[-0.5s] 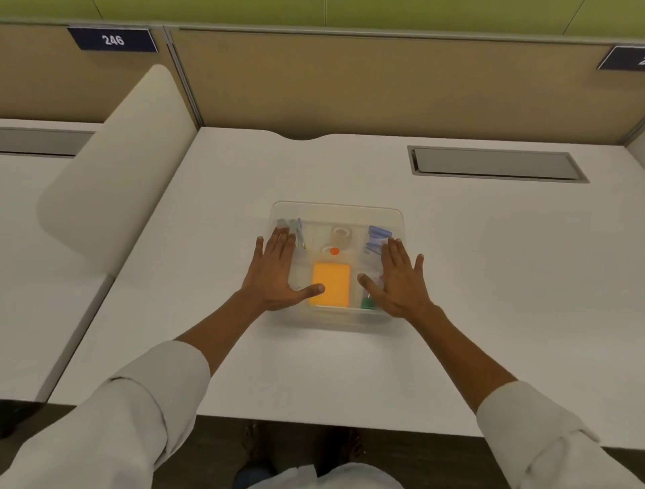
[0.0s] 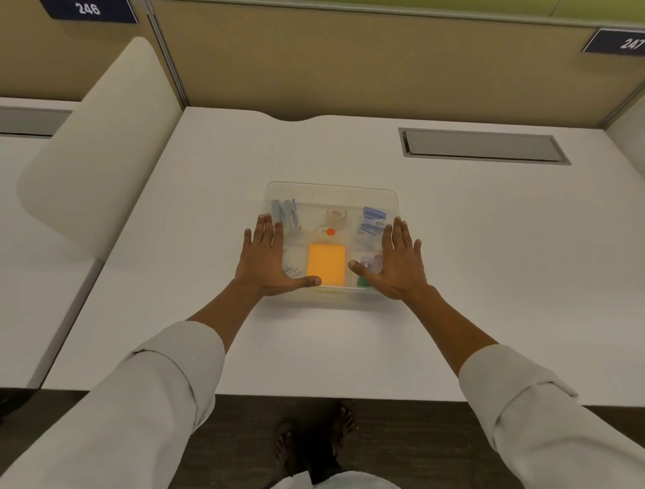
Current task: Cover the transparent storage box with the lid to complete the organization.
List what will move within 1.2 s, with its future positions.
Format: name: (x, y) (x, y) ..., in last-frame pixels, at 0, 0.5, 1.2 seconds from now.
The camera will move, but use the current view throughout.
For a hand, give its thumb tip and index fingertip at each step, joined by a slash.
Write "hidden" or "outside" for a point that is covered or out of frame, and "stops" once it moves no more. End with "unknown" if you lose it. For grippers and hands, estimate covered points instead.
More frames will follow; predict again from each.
left hand: (318, 280)/(278, 218) (320, 281)/(279, 222) (318, 264)/(284, 229)

